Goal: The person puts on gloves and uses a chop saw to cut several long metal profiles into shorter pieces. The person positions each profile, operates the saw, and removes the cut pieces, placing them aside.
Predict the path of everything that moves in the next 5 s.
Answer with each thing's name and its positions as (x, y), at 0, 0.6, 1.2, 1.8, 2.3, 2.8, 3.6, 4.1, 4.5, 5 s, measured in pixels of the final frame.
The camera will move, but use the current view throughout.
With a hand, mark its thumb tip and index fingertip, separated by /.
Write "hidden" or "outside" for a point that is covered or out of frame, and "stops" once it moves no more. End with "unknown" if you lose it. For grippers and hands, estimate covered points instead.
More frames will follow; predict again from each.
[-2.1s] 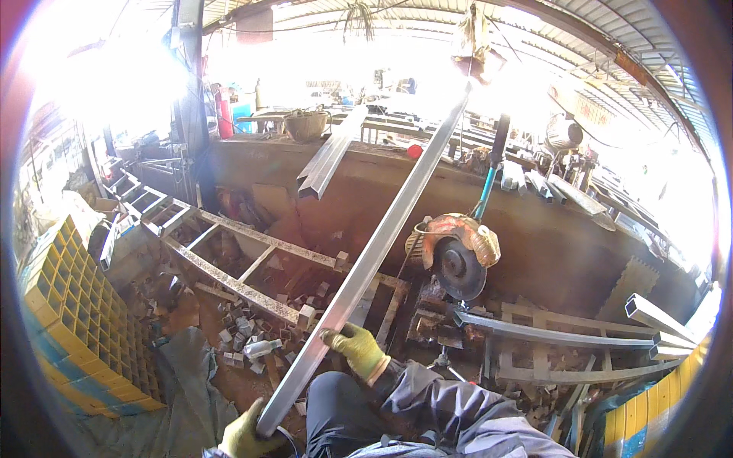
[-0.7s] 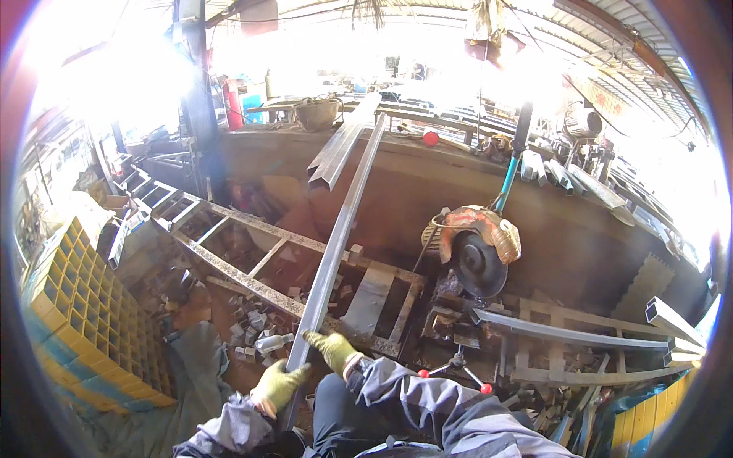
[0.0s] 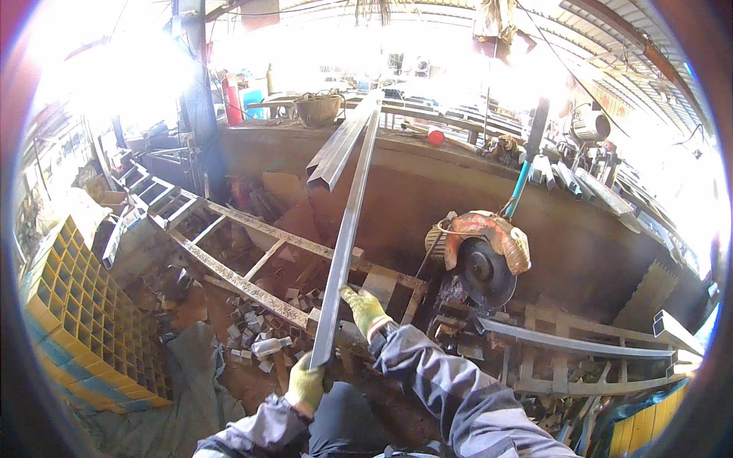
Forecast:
square steel tube: (348, 229) (354, 168) (359, 156) stops
long square steel tube: (578, 346) (578, 346) (578, 346) (578, 346) (578, 346) (569, 337) (572, 349) (561, 346) (570, 341) (551, 328)
left hand: (323, 358)/(328, 357) (338, 215)/(344, 216) (335, 202)/(342, 200) (424, 354)/(431, 342) (504, 355)/(509, 340) (523, 341)/(528, 326) (523, 351)/(518, 346) (489, 348)/(499, 332) (442, 342)/(456, 323) (390, 310)/(403, 295)
right hand: (341, 286)/(335, 288) (401, 333)/(390, 333) (436, 378)/(426, 371) (544, 343)/(538, 341) (550, 345)/(544, 344) (558, 343)/(552, 340) (565, 354)/(557, 348) (544, 350)/(532, 349) (516, 346)/(505, 345) (533, 339)/(526, 337)

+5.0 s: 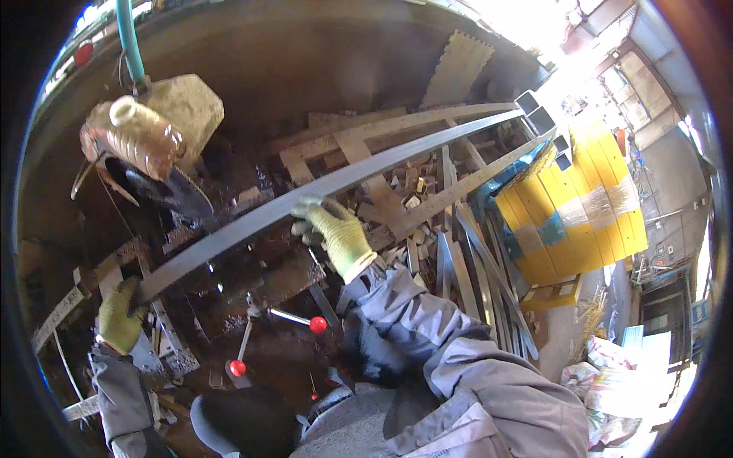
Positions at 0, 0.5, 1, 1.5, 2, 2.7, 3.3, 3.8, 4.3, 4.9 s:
long square steel tube: (321, 189) (228, 222) (194, 250) (160, 273) (130, 291) (109, 306) (180, 257) (203, 243) (215, 236) (172, 266)
left hand: (139, 310)/(133, 281) (109, 316)/(101, 290) (116, 315)/(106, 298) (118, 316)/(115, 296) (142, 300)/(140, 276) (99, 325)/(95, 307) (175, 278)/(169, 252) (172, 275)/(171, 255) (169, 275)/(167, 256) (200, 310)/(190, 287)
right hand: (311, 206)/(302, 204) (340, 187)/(341, 169) (327, 196)/(326, 172) (318, 196)/(311, 181) (292, 214)/(281, 199) (300, 207)/(290, 192) (285, 220)/(277, 198) (286, 302)/(285, 284) (240, 342)/(236, 349) (287, 337)/(286, 316)

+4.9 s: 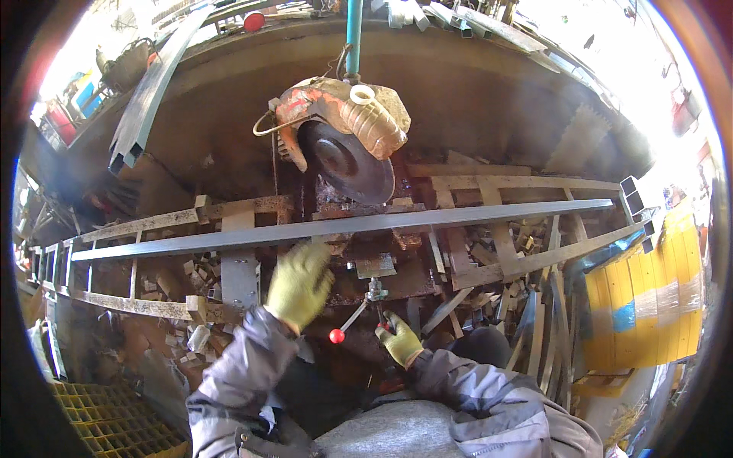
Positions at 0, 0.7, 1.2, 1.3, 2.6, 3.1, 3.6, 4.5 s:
long square steel tube: (344, 224) (344, 224) (293, 235) (292, 236) (280, 232) (308, 236) (310, 235) (343, 232)
orange chop saw head with blue handle: (341, 124) (341, 124) (341, 124) (341, 124) (346, 127) (361, 147) (359, 152) (362, 162)
left hand: (326, 275)/(326, 254) (359, 317)/(362, 321) (314, 242)/(303, 225) (302, 236)/(290, 219) (303, 227)/(297, 213) (301, 237)/(290, 222) (296, 235)/(290, 222) (295, 237)/(289, 225)
right hand: (379, 331)/(385, 314) (354, 339)/(364, 311) (419, 277)/(407, 276) (436, 236)/(419, 235) outside outside outside outside

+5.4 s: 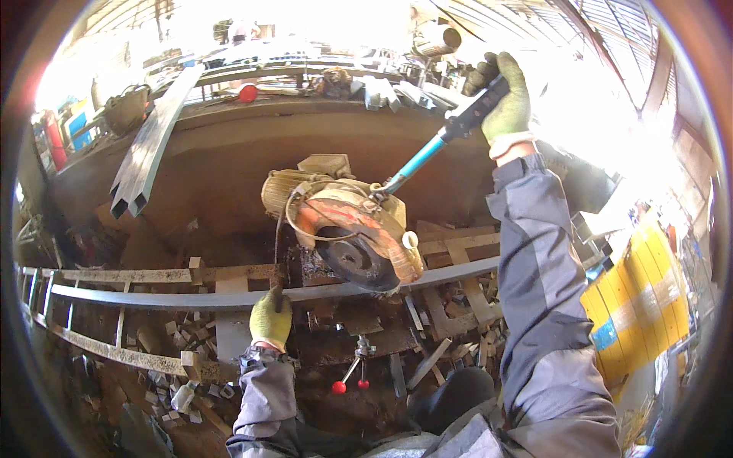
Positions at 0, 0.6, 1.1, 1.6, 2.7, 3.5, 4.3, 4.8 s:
long square steel tube: (321, 292) (304, 291) (300, 287) (299, 287) (285, 277) stops
right hand: (504, 54)/(486, 56) (510, 59)/(495, 63) (515, 64)/(498, 66) (528, 77)/(509, 77) (548, 113)/(530, 109) (549, 118)/(532, 115) (553, 124)/(537, 120) (557, 134)/(535, 128)

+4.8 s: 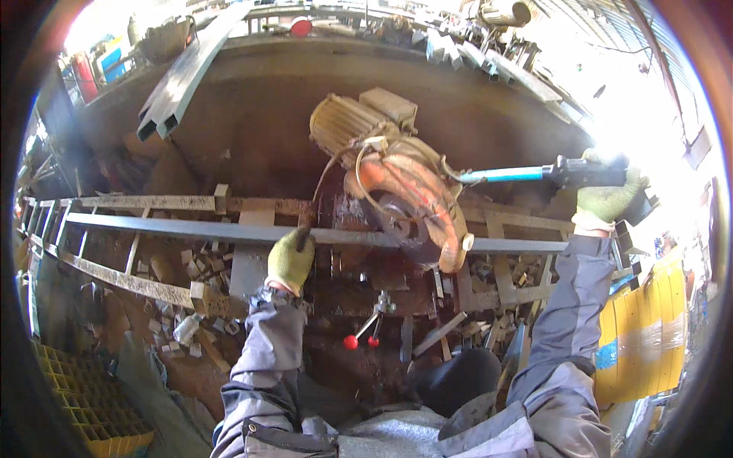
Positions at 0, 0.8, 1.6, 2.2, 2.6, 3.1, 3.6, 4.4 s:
long square steel tube: (332, 237) (315, 235) (303, 239) (299, 239) (317, 259) stops
orange chop saw head with blue handle: (407, 195) (405, 187) (391, 152) (386, 144) stops
vise handle with red knobs: (371, 323) (371, 323) (371, 323) (371, 323) (371, 323) (380, 321) (389, 313) (380, 338)
left hand: (310, 238)/(307, 228) (313, 237)/(310, 227) (316, 238)/(312, 233) (317, 239)/(312, 231) (358, 302)/(346, 286) (367, 339)/(364, 339) (380, 332)/(369, 331) (298, 258)/(307, 258)
right hand: (633, 166)/(616, 151) (641, 177)/(627, 170) outside outside (438, 297)/(430, 292) (368, 331)/(361, 327) (410, 328)/(414, 331) (412, 336)/(399, 327)

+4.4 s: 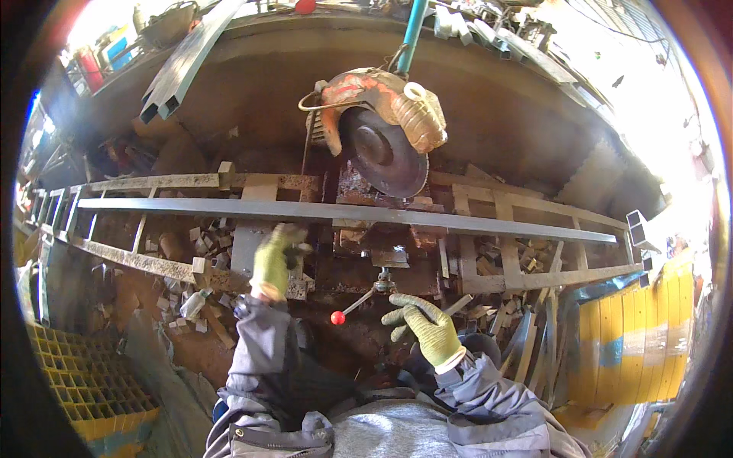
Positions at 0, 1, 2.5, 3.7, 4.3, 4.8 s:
long square steel tube: (344, 212) (251, 227) (138, 268) (183, 126) (195, 199) (185, 201)
left hand: (293, 226)/(304, 227) (286, 234)/(294, 234) (100, 298)/(130, 216) (220, 388)/(211, 373) (229, 423)/(196, 395) (241, 433)/(225, 413)
right hand: (406, 311)/(393, 300) (356, 255)/(354, 224) (332, 272)/(341, 231) (261, 359)/(248, 325) (195, 310)/(196, 301) (191, 261)/(192, 252)

